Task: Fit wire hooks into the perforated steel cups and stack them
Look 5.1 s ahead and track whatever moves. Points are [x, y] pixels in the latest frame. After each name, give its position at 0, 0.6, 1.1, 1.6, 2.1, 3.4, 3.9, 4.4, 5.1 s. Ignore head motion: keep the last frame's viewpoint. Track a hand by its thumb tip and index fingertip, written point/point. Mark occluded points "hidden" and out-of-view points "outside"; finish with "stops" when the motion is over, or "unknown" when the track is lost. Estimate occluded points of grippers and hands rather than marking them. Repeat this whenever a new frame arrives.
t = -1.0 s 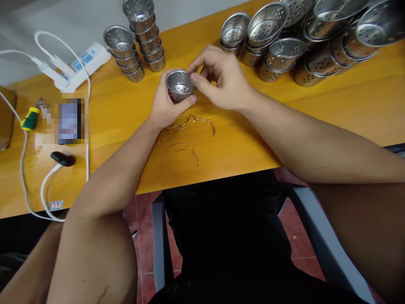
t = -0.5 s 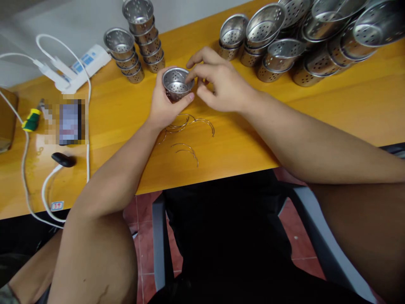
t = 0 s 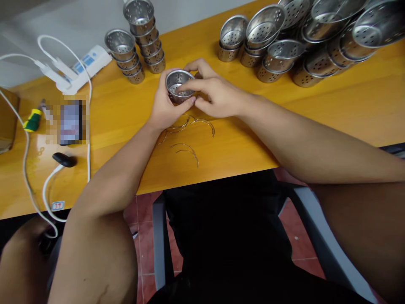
perforated steel cup: [180, 85] [183, 88] [189, 71] [248, 51] [288, 37] stops
perforated steel cup: [139, 13] [139, 13] [139, 13] [139, 13] [139, 13] [135, 16] [132, 20] [139, 16] [185, 50]
perforated steel cup: [143, 29] [143, 29] [143, 29] [143, 29] [143, 29] [141, 33] [139, 38] [146, 35] [188, 70]
perforated steel cup: [147, 40] [147, 40] [147, 40] [147, 40] [147, 40] [147, 40] [150, 45] [152, 50] [149, 66]
short stack of steel cups: [154, 59] [154, 59] [154, 59] [154, 59] [154, 59] [154, 59] [154, 59] [156, 67] [153, 82]
left hand: [189, 107]/[178, 72] [196, 102]/[182, 75] [193, 100]/[178, 68] [185, 98]/[182, 78] [186, 98]/[184, 81] [187, 96]/[185, 83] [188, 96]/[186, 84] [175, 79]/[163, 59] [187, 87]/[171, 57]
right hand: [189, 106]/[176, 96] [187, 108]/[189, 94] [190, 92]/[201, 77] unknown

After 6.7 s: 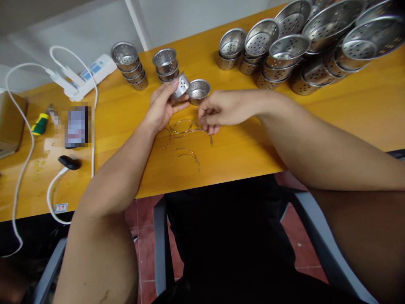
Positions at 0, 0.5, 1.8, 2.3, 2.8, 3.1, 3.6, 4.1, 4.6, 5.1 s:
perforated steel cup: [180, 86] [180, 87] [174, 84] [174, 83] [174, 81] [177, 90] [187, 93] [191, 95] [186, 96] [186, 95]
curved wire hook: hidden hidden hidden [187, 125] [206, 93] [208, 81] [206, 90] [204, 92] [194, 97] [189, 97]
left hand: [173, 83]/[180, 89] [175, 74]/[180, 87] [193, 97]/[170, 74] unknown
right hand: [195, 133]/[203, 129] [184, 161]/[168, 123] [182, 124]/[181, 127] [179, 122]/[176, 125] [192, 79]/[188, 82] [190, 72]/[192, 76] [187, 83]/[186, 82] [185, 89]/[185, 85] [189, 104]/[195, 94] [182, 103]/[196, 96]

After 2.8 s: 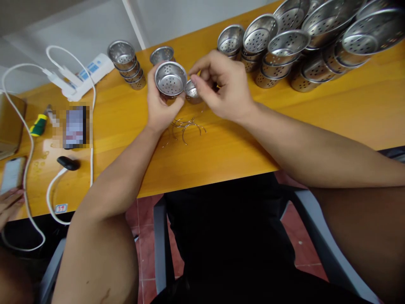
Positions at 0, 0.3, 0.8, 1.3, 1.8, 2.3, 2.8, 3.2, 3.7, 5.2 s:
perforated steel cup: [171, 79] [174, 88] [185, 91] [189, 94] [183, 95] [184, 93] [182, 92] [177, 88] [180, 89] [221, 60]
curved wire hook: [204, 91] [206, 79] [204, 88] [202, 91] [191, 96] [187, 95] [186, 93] [185, 92] [181, 93] hidden
left hand: [199, 89]/[179, 65] [200, 98]/[174, 76] [205, 105]/[183, 78] [206, 110]/[189, 81] [190, 118]/[185, 86] [193, 112]/[183, 83] [192, 113]/[180, 81] [192, 98]/[176, 72] [195, 101]/[177, 74] [188, 103]/[177, 77]
right hand: [189, 77]/[185, 81] [188, 70]/[190, 74] [185, 81]/[184, 80] [183, 87]/[183, 84] [186, 102]/[193, 92] [179, 102]/[194, 95] [178, 101]/[191, 86] [187, 95]/[187, 97] [182, 115]/[182, 105] [208, 77]/[215, 70]

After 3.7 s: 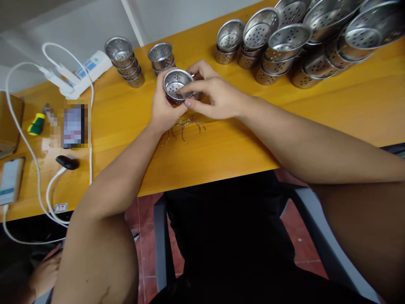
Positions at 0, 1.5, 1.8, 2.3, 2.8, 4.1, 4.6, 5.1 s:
perforated steel cup: [178, 86] [221, 56] [221, 55] [224, 52] stops
perforated steel cup: [197, 86] [197, 86] [197, 86] [186, 80] hidden [172, 81] [171, 81] [185, 92]
curved wire hook: hidden hidden hidden hidden hidden [181, 113] [195, 41] [201, 63]
right hand: [180, 112]/[181, 102] [207, 74]/[214, 66] [201, 77]/[191, 68] [188, 97]/[183, 97] [191, 122]/[188, 117] [181, 111]/[174, 112] [208, 42]/[202, 44] [195, 59]/[196, 60]

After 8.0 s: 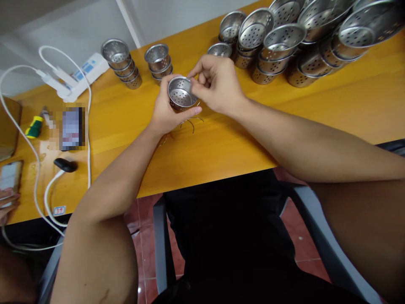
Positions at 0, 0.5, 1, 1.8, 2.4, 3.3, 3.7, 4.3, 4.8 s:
perforated steel cup: [183, 93] [178, 92] [180, 93] [177, 91] [172, 89] [172, 88] [174, 90] stops
curved wire hook: [196, 91] [187, 90] [186, 92] [183, 96] [181, 92] [182, 89] [182, 92] [181, 95] hidden
left hand: [197, 110]/[181, 79] [184, 116]/[180, 82] [191, 107]/[181, 81] [189, 107]/[179, 81] [186, 100]/[173, 77] [186, 101]/[172, 75] [187, 100]/[174, 76] [187, 102]/[176, 79] [189, 104]/[174, 77]
right hand: [179, 89]/[188, 86] [181, 97]/[189, 90] [176, 100]/[187, 91] [180, 110]/[187, 99] [179, 99]/[185, 93] [187, 102]/[181, 96] [185, 109]/[180, 98] [186, 108]/[179, 103] [183, 113]/[176, 96]

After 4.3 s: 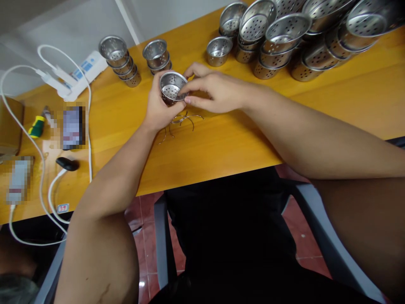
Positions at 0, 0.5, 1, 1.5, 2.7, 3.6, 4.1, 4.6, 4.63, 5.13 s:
perforated steel cup: [173, 87] [174, 86] [172, 84] [201, 33] [213, 40] [216, 39] stops
perforated steel cup: [155, 51] [155, 51] [155, 51] [155, 51] [155, 51] [156, 70] [174, 57] [171, 65] [171, 66] [167, 77]
short stack of steel cups: [160, 68] [160, 68] [160, 68] [160, 68] [160, 68] [156, 88] [161, 82] [155, 65] stops
left hand: [186, 99]/[174, 75] [188, 100]/[172, 73] [184, 104]/[167, 69] [183, 98]/[167, 67] [178, 93]/[166, 74] [173, 87]/[155, 72] [175, 92]/[162, 73] unknown
right hand: [184, 105]/[177, 100] [181, 110]/[174, 93] [178, 106]/[175, 99] [205, 59]/[197, 58] [200, 68]/[192, 56] [164, 83]/[167, 79] [173, 80]/[185, 74] [168, 93]/[173, 83] [168, 94]/[172, 83] [171, 87]/[175, 69]

